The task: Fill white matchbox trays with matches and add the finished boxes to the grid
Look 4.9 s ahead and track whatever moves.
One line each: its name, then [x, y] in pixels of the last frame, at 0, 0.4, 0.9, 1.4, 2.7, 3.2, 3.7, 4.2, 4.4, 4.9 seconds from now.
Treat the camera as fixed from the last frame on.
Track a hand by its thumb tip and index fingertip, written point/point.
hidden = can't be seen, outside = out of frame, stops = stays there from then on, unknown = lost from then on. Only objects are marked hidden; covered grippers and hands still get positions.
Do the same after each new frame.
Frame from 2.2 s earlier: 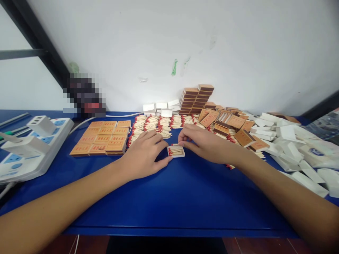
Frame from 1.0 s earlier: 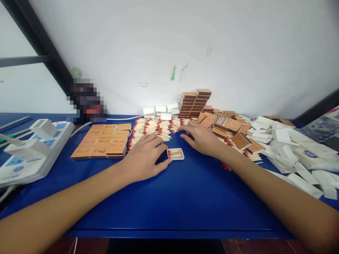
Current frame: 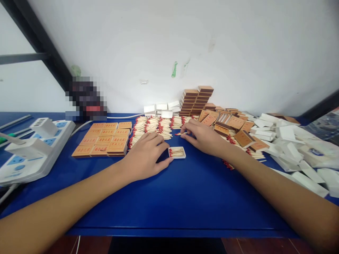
red-tipped match: [181, 134] [180, 136] [182, 138] [183, 138] [176, 150] hidden hidden hidden hidden hidden
red-tipped match: hidden hidden hidden hidden [183, 131] [183, 135] [180, 145] [178, 149] stops
right hand: [183, 135]/[182, 135] [183, 135]/[184, 138] [184, 137]/[186, 140] [186, 137]/[188, 140] [176, 148]/[183, 152] [186, 134]/[185, 136] [184, 143]/[186, 146] [182, 148]/[184, 150] [183, 147]/[185, 150] [179, 146]/[184, 150]

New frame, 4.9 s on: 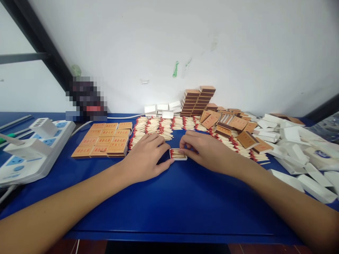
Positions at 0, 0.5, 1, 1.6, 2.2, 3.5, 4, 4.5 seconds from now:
red-tipped match: hidden hidden [190, 131] [178, 151] [178, 152] hidden hidden hidden
red-tipped match: hidden hidden hidden hidden hidden [189, 130] [184, 144] [182, 150]
left hand: [174, 159]/[169, 151] [175, 159]/[170, 152] [174, 159]/[169, 151] [174, 160]/[169, 152] [174, 160]/[170, 151] [175, 160]/[175, 148] [174, 158]/[174, 153] [179, 164]/[178, 151]
right hand: [181, 147]/[185, 151] [194, 131]/[194, 132] [194, 130]/[194, 133] [181, 151]/[185, 155] [182, 148]/[186, 151] [193, 131]/[192, 133] [186, 142]/[191, 146] [187, 149]/[188, 154]

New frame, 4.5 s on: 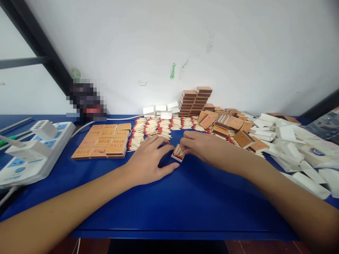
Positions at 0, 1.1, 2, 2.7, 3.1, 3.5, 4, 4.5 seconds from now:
red-tipped match: hidden hidden [177, 133] [179, 140] [174, 149] hidden hidden hidden
left hand: [177, 164]/[176, 151] [172, 160]/[173, 152] [172, 160]/[173, 152] [170, 156]/[171, 149] [170, 156]/[171, 148] [172, 159]/[174, 152] stops
right hand: [185, 149]/[186, 154] [182, 133]/[177, 130] [181, 134]/[179, 135] [184, 138]/[185, 141] [179, 149]/[182, 153] [189, 132]/[187, 133] [190, 130]/[188, 131] [191, 131]/[190, 133]

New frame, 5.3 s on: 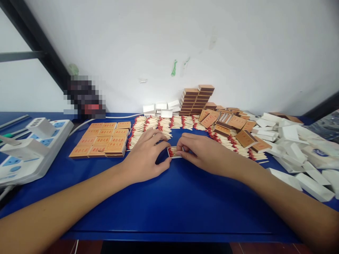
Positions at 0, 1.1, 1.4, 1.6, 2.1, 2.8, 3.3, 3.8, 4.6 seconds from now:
red-tipped match: hidden hidden hidden hidden hidden hidden [188, 130] [179, 147] hidden
right hand: [179, 151]/[181, 154] [177, 150]/[180, 156] [177, 150]/[178, 154] [177, 150]/[179, 156] [179, 151]/[180, 159] [180, 147]/[183, 151] [192, 130]/[193, 133] [185, 145]/[188, 148] [192, 132]/[192, 133]

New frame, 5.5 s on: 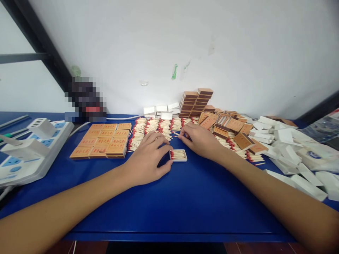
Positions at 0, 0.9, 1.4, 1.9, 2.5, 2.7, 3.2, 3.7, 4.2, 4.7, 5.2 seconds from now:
white matchbox tray: [179, 155] [178, 154] [178, 155] [178, 155] [178, 155] [178, 155] [178, 154] [176, 152] [175, 152] [174, 148] hidden
orange matchbox sleeve: [209, 122] [209, 122] [209, 122] [209, 122] [209, 122] [209, 122] [208, 122] [200, 133] [190, 149] [188, 145] [178, 149]
red-tipped match: [177, 134] [179, 146] [179, 151] [177, 152] hidden hidden hidden hidden hidden hidden hidden
left hand: [172, 160]/[174, 152] [172, 159]/[174, 151] [172, 160]/[174, 152] [172, 160]/[173, 151] [172, 160]/[173, 152] [172, 159]/[173, 151] [171, 159]/[173, 151] [170, 158]/[172, 151] [173, 157]/[171, 150] [171, 154]/[170, 146] [176, 161]/[175, 142]
right hand: [180, 136]/[183, 138] [184, 144]/[186, 148] [183, 150]/[187, 154] [178, 152]/[185, 156] [182, 151]/[179, 154] [184, 146]/[180, 150] [212, 124]/[203, 120] [199, 131]/[199, 130] [195, 157]/[191, 147] [191, 152]/[187, 143] [182, 155]/[173, 145]

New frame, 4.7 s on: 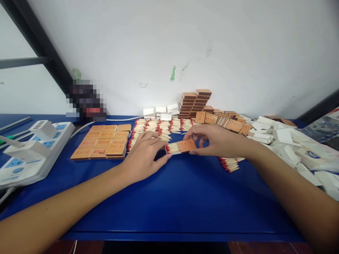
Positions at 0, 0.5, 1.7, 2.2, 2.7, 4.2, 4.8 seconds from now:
orange matchbox sleeve: [186, 145] [175, 150] [103, 119] [95, 123] [97, 131] hidden [93, 130]
orange matchbox: [115, 150] [115, 150] [115, 150] [115, 150] [115, 150] [104, 146] [107, 130]
left hand: [170, 154]/[169, 147] [175, 161]/[173, 142] [101, 122]/[98, 117] [89, 126]/[89, 120] [88, 133]/[91, 129] [104, 154]/[114, 138] [100, 139]/[101, 129]
right hand: [190, 152]/[186, 143] [180, 156]/[172, 146] [188, 135]/[188, 138] [187, 137]/[189, 140] stops

